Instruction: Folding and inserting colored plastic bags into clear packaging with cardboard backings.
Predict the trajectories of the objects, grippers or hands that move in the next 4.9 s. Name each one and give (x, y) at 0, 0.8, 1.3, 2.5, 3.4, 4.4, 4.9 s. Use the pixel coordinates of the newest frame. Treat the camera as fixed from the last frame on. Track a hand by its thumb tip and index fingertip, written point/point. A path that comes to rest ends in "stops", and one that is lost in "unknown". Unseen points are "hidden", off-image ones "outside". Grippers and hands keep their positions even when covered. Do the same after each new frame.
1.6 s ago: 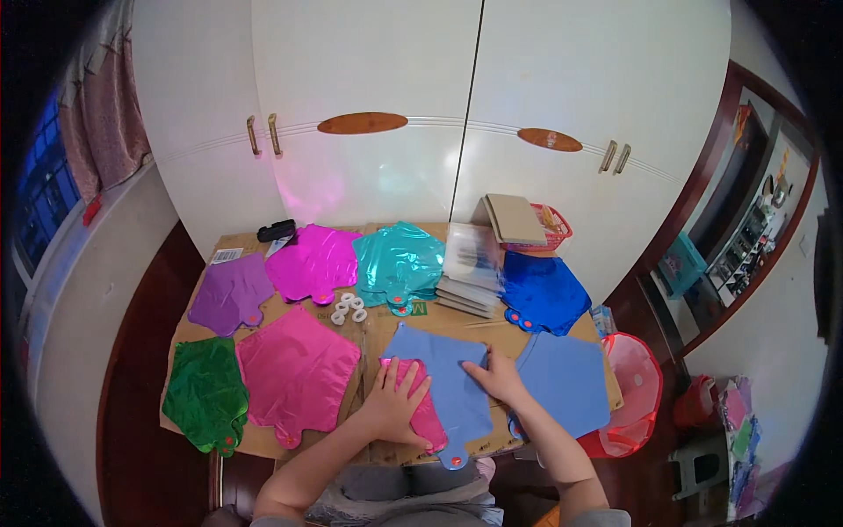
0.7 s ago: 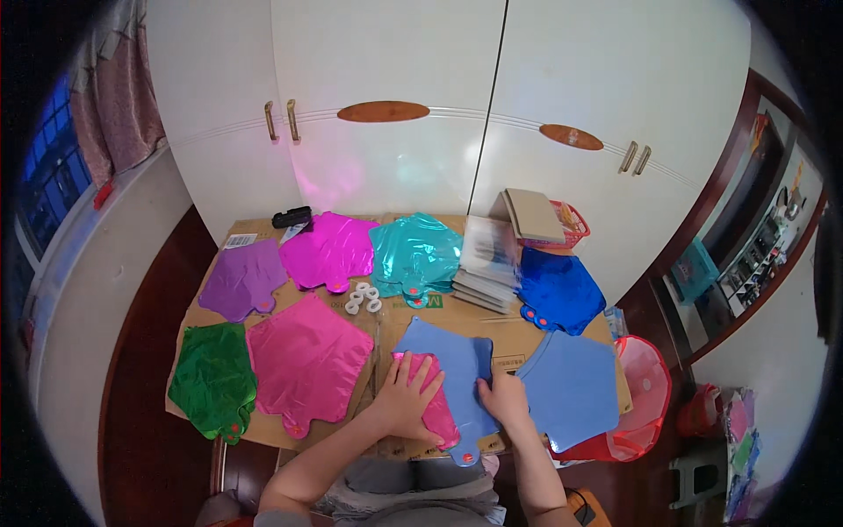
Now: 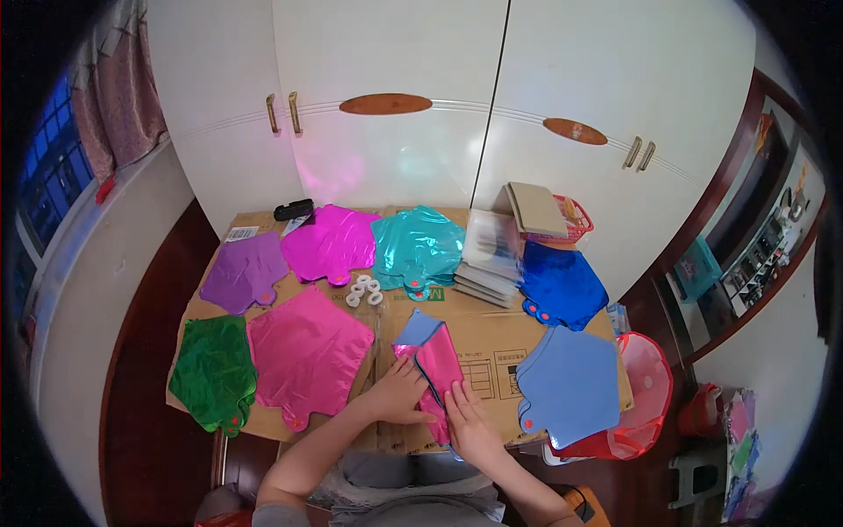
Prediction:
left hand: (432, 420)/(430, 372) (411, 366)/(405, 365) (411, 371)/(404, 365) (435, 376)/(436, 338) (441, 388)/(432, 335) (439, 377)/(440, 353) (436, 346)/(421, 321)
right hand: (452, 422)/(450, 392) (452, 429)/(446, 400) (454, 429)/(446, 401) (455, 436)/(451, 410) (488, 438)/(486, 419) (467, 411)/(466, 386) (467, 412)/(459, 386)

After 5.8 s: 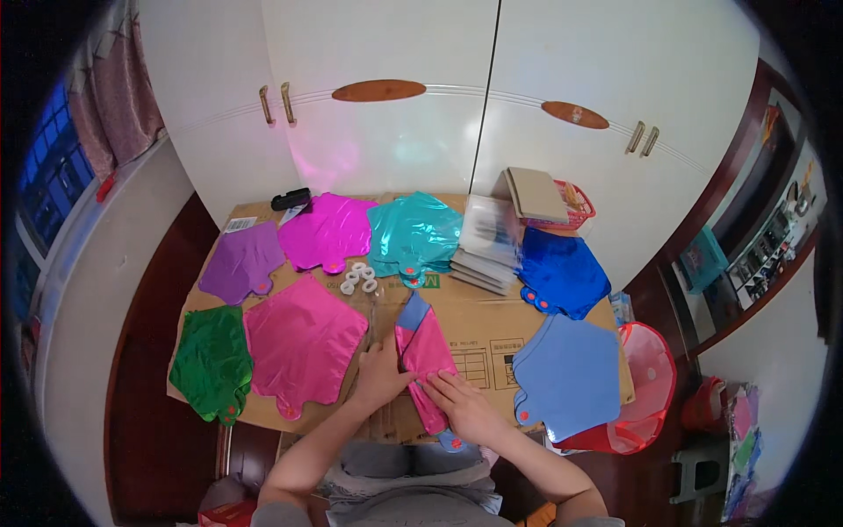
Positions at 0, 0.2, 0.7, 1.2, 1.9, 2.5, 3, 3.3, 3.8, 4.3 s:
pink and blue foil balloon bundle: (428, 364) (428, 363) (426, 360) (428, 370) (440, 393) (440, 402) (442, 400) (443, 400) (443, 401) (447, 425)
left hand: (415, 372)/(395, 333) (414, 379)/(397, 366) (412, 369)/(398, 359) (411, 372)/(402, 363) (405, 384)/(413, 372) (400, 392)/(413, 376) (420, 430)/(424, 401) (418, 431)/(423, 404) (425, 438)/(429, 409) (425, 453)/(436, 436)
right hand: (447, 409)/(428, 384) (444, 407)/(425, 381) (444, 401)/(443, 365) (445, 401)/(445, 365) (453, 399)/(452, 365) (453, 380)/(439, 365) (456, 379)/(439, 364) (464, 397)/(442, 381) (466, 402)/(443, 382) (481, 447)/(454, 413)

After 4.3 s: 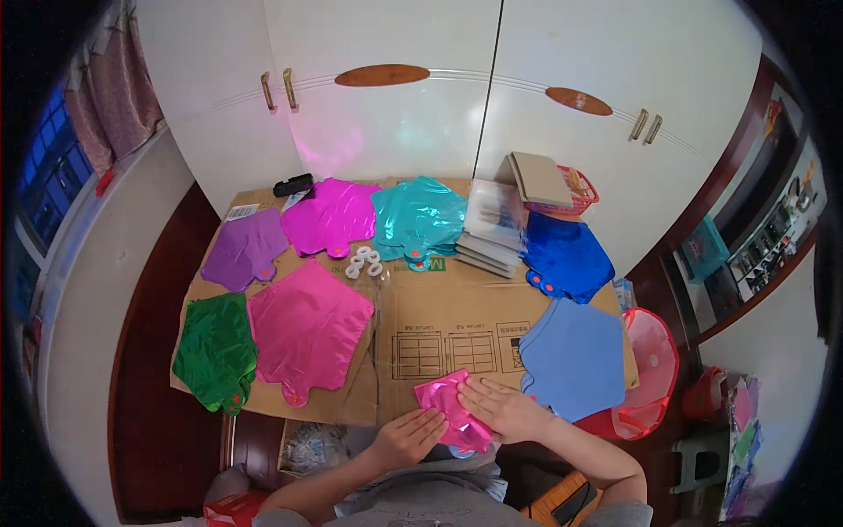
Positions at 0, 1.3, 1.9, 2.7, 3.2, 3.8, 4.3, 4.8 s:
pink and blue foil balloon bundle: (454, 410) (453, 378) (444, 384) (445, 385) (436, 385) stops
left hand: (432, 438)/(443, 422) (421, 369)/(420, 365) (416, 385)/(419, 378) (429, 410)/(439, 368) (402, 344)/(409, 329) (475, 277)/(475, 271) (483, 295)/(488, 275) (483, 294)/(488, 275)
right hand: (487, 432)/(461, 397) (469, 348)/(465, 343) (462, 374)/(458, 355) (457, 386)/(458, 360) (453, 380)/(449, 358) (452, 394)/(440, 366) stops

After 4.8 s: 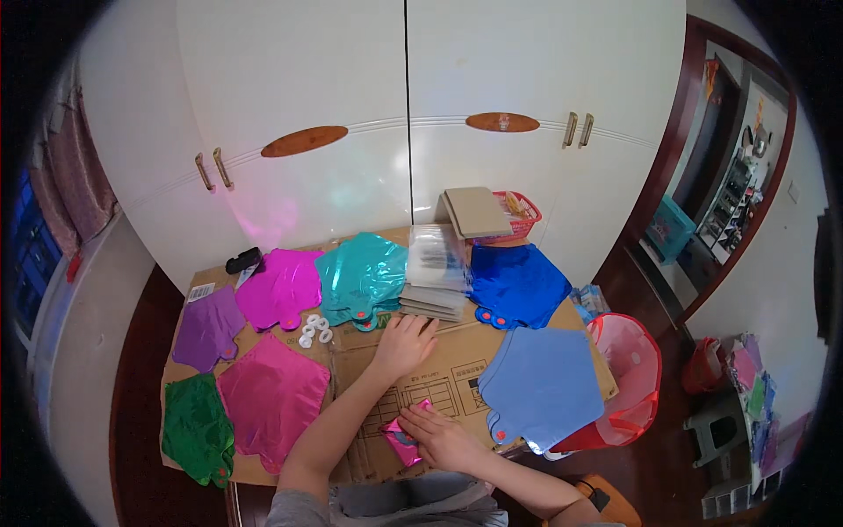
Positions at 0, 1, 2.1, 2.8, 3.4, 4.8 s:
pink and blue foil balloon bundle: (406, 439) (406, 439) (406, 439) (405, 438) (407, 437) (401, 413)
left hand: (434, 341)/(436, 321) (435, 341)/(435, 322) (432, 334)/(442, 322) (431, 335)/(441, 315) (432, 325)/(436, 319) (381, 466)/(379, 442)
right hand: (420, 445)/(403, 419) (420, 445)/(402, 418) (420, 445)/(403, 418) (420, 446)/(403, 419) (410, 463)/(403, 417) (401, 415)/(400, 389)

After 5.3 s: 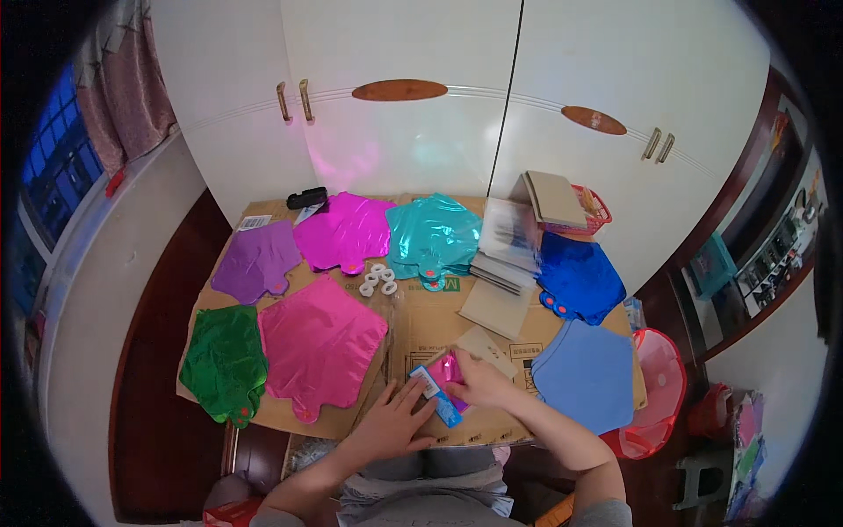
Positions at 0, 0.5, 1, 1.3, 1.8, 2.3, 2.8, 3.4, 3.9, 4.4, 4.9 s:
pink and blue foil balloon bundle: (448, 377) (452, 384) (452, 391) stops
plain cardboard backing card: (495, 308) (495, 308) (495, 308) (495, 308) (495, 308) (495, 308) (495, 308) (500, 304) (495, 289) stops
small white ribbon roll: hidden (389, 288) (389, 287) (402, 305) (452, 362) hidden hidden hidden hidden hidden hidden
left hand: (435, 441)/(435, 400) (436, 446)/(447, 405) (454, 468)/(462, 419) (453, 467)/(462, 420) (452, 465)/(461, 422) (451, 465)/(461, 421) (440, 435)/(458, 421) (445, 430)/(455, 415) (447, 429)/(457, 415) (447, 427)/(451, 414) (447, 423)/(447, 417)
right hand: (447, 389)/(455, 354) (461, 383)/(446, 355) (400, 297)/(396, 289) (418, 310)/(412, 303) (466, 373)/(454, 343) (458, 395)/(445, 386) (449, 356)/(444, 343) (465, 333)/(459, 316) (501, 303)/(501, 297) (512, 244)/(513, 238) (519, 240)/(518, 241)

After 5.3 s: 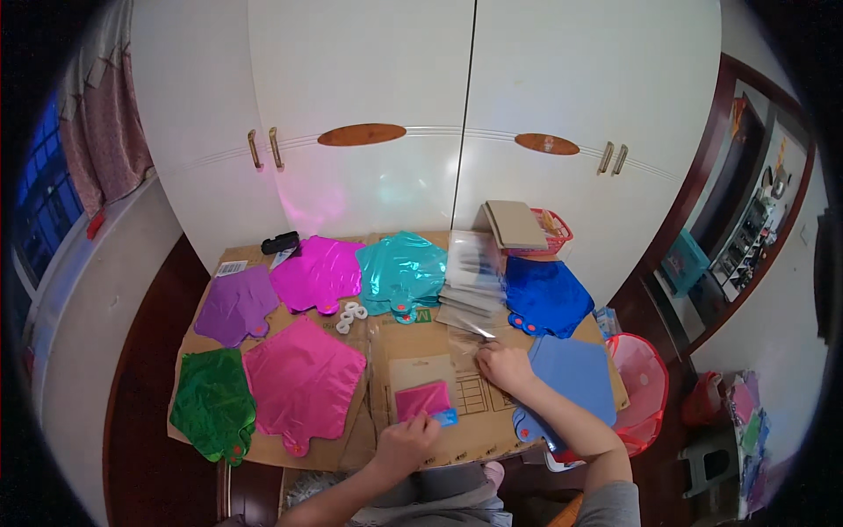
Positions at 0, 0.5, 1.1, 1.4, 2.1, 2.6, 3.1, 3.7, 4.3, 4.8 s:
pink and blue foil balloon bundle: (423, 401) (422, 415) (433, 414) (433, 412) (434, 383) (435, 372) (438, 381) (433, 382) (417, 385) (420, 381)
cardboard backing card with blue label: (423, 391) (424, 403) (432, 403) (434, 402) (435, 375) (434, 361) (437, 361) (431, 360) (412, 364) (416, 363)
clear plastic packaging sleeve: (470, 329) (469, 335) (449, 354) (446, 360) (442, 362) (435, 352) (436, 349) (430, 355) (411, 362) (416, 362)
left hand: (427, 432)/(426, 426) (423, 446)/(422, 442) (431, 445)/(429, 443) (434, 443)/(433, 439) (435, 414)/(435, 407) (434, 412)/(438, 401) (405, 404)/(411, 401) (402, 403)/(405, 404) (411, 411)/(400, 393) (410, 411)/(404, 402)
right hand: (482, 359)/(485, 358) (457, 364)/(459, 364) (445, 385)/(441, 379) (450, 393)/(447, 388) (476, 370)/(479, 349) (456, 399)/(448, 390) (461, 405)/(454, 399) (457, 399)/(452, 389) (448, 405)/(445, 395) (447, 407)/(449, 399)

